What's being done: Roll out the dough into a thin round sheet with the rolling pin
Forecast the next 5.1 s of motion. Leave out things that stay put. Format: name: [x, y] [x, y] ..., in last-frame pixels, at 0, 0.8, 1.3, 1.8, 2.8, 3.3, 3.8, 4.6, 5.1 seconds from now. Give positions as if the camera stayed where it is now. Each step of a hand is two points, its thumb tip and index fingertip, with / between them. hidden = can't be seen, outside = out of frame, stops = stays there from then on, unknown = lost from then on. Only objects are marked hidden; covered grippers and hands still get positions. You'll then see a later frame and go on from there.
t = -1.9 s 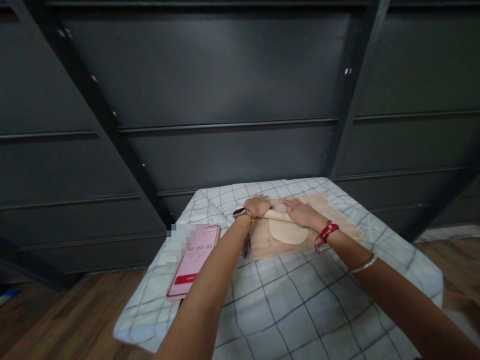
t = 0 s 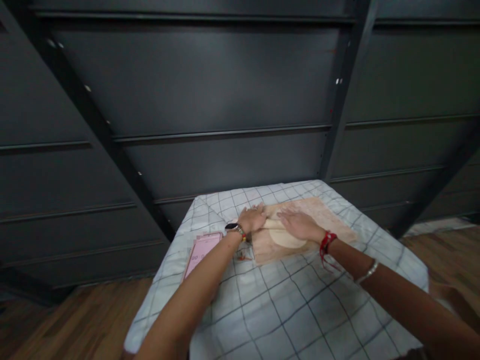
wooden rolling pin: [274, 224] [272, 241] [292, 222] [292, 210] [290, 222] stops
left hand: [263, 217]/[264, 210] [269, 224]/[267, 212] [276, 206]/[275, 203] [277, 199]/[275, 202] [275, 212]/[272, 208] [275, 213]/[273, 210] [275, 213]/[273, 206] [274, 214]/[271, 215] [275, 213]/[270, 218]
right hand: [282, 224]/[278, 222] [291, 262]/[274, 250] [305, 231]/[295, 219] [307, 205]/[306, 204] [293, 212]/[293, 210] [295, 209]/[287, 201] [294, 208]/[287, 200] [293, 209]/[287, 204] [293, 209]/[286, 205]

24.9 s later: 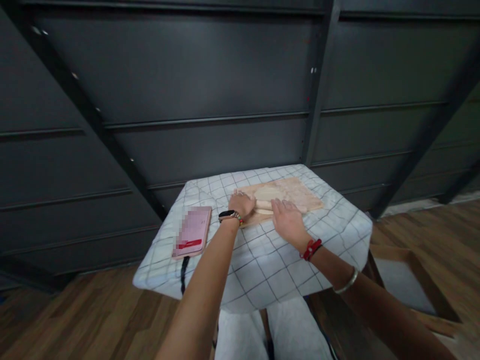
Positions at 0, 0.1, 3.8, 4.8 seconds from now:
wooden rolling pin: [265, 205] [264, 206] [257, 211] [262, 204]
right hand: [275, 214]/[272, 202] [275, 216]/[271, 204] [264, 223]/[257, 210] [272, 204]/[268, 202]

